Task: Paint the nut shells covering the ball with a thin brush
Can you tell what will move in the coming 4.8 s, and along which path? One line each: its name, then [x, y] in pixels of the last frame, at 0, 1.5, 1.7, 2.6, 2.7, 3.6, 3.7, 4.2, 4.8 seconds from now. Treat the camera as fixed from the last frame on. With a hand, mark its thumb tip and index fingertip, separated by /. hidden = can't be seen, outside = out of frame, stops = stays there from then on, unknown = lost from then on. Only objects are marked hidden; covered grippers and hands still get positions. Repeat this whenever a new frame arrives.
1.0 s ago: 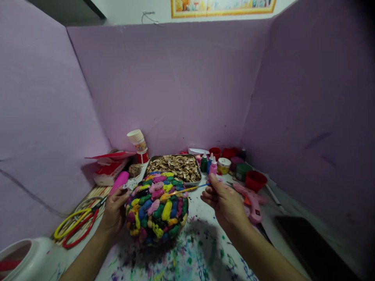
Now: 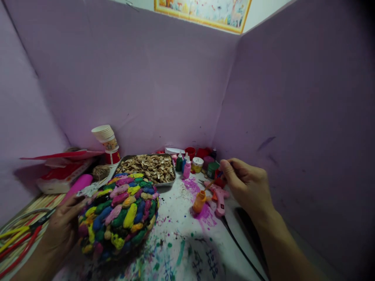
ball covered with colorful painted nut shells: [119, 216] [127, 219] [126, 219] [124, 218] stops
thin paintbrush with blue handle: [216, 179] [166, 212] [166, 205] [168, 206] [169, 205] [170, 203] [170, 201] [160, 194] [162, 195]
right hand: [221, 162]/[221, 177] [196, 207]/[185, 212] [193, 202]/[183, 209] [194, 199]/[185, 207] [194, 197]/[185, 206] [193, 197]/[186, 205] [195, 199]/[186, 206] [179, 177]/[179, 185] [179, 177]/[180, 185]

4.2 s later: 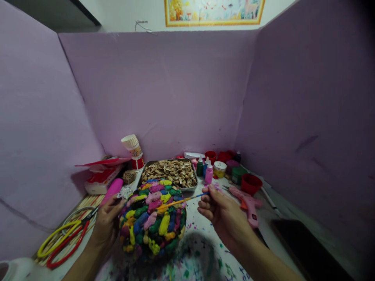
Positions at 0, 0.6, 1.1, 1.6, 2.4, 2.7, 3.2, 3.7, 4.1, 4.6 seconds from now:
thin paintbrush with blue handle: [186, 199] [187, 200] [193, 199] [199, 206] [201, 208] [201, 208] [204, 215] [203, 207] [202, 206] [198, 201]
right hand: [204, 182]/[204, 191] [204, 182]/[205, 191] [212, 185]/[210, 190] [221, 200]/[215, 205] [223, 206]/[217, 214] [229, 207]/[220, 217] [226, 209]/[218, 220] [227, 202]/[219, 212] [223, 197]/[217, 207] [225, 179]/[220, 189]

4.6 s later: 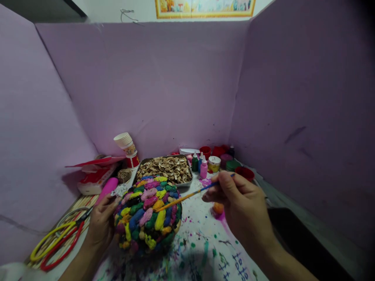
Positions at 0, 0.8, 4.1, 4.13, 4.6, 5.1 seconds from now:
ball covered with colorful painted nut shells: [148, 215] [148, 215] [139, 211] stops
thin paintbrush with blue handle: [189, 195] [181, 195] [203, 195] [201, 199] [186, 206] [184, 204]
right hand: [215, 172]/[211, 182] [193, 174]/[198, 188] [232, 176]/[225, 182] [225, 180]/[218, 188] [204, 192]/[199, 200] [205, 189]/[201, 198]

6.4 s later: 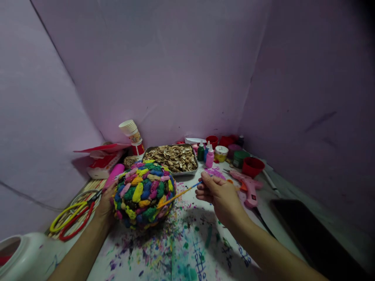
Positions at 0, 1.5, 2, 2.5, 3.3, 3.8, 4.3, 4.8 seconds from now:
ball covered with colorful painted nut shells: [144, 195] [144, 195] [143, 196] [141, 198] [141, 195] [149, 194] [154, 194] [156, 194]
thin paintbrush with blue handle: [183, 193] [197, 169] [170, 156] [170, 156] [170, 156] [170, 156] [197, 194] [177, 201]
right hand: [196, 170]/[200, 182] [223, 163]/[217, 168] [191, 188]/[181, 178] [190, 190]/[183, 178] [193, 189]/[182, 179] [198, 192]/[189, 178] [273, 184]/[242, 186] [228, 185]/[212, 194]

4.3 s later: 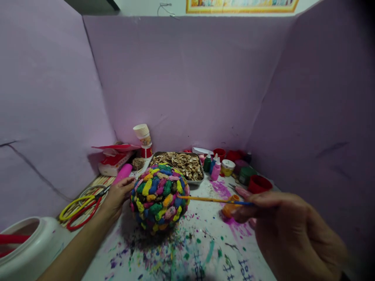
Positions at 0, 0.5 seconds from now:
thin paintbrush with blue handle: [216, 201] [195, 205]
right hand: [285, 203]/[254, 201] [240, 198]/[223, 205]

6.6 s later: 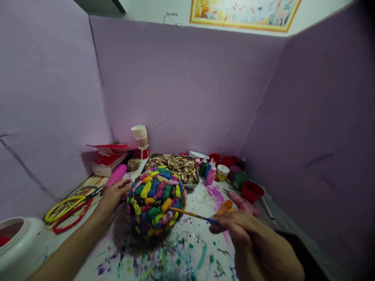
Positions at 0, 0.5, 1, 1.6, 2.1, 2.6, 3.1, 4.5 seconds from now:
ball covered with colorful painted nut shells: [156, 201] [154, 201] [149, 199] [149, 200] [154, 200] [153, 201] [150, 198] [157, 200]
thin paintbrush with blue handle: [196, 216] [199, 211] [208, 191] [222, 164] [203, 186] stops
left hand: [136, 186]/[134, 181] [137, 187]/[134, 180] [137, 186]/[136, 176] [137, 187]/[137, 179] [131, 182]/[128, 179] [125, 177]/[123, 171] [128, 183]/[123, 178] [132, 190]/[127, 186]
right hand: [229, 224]/[220, 232] [231, 219]/[221, 225] [252, 191]/[239, 193] [227, 198]/[223, 179] [189, 214]/[187, 188] [188, 215]/[186, 190] [187, 219]/[187, 189] [185, 222]/[191, 184]

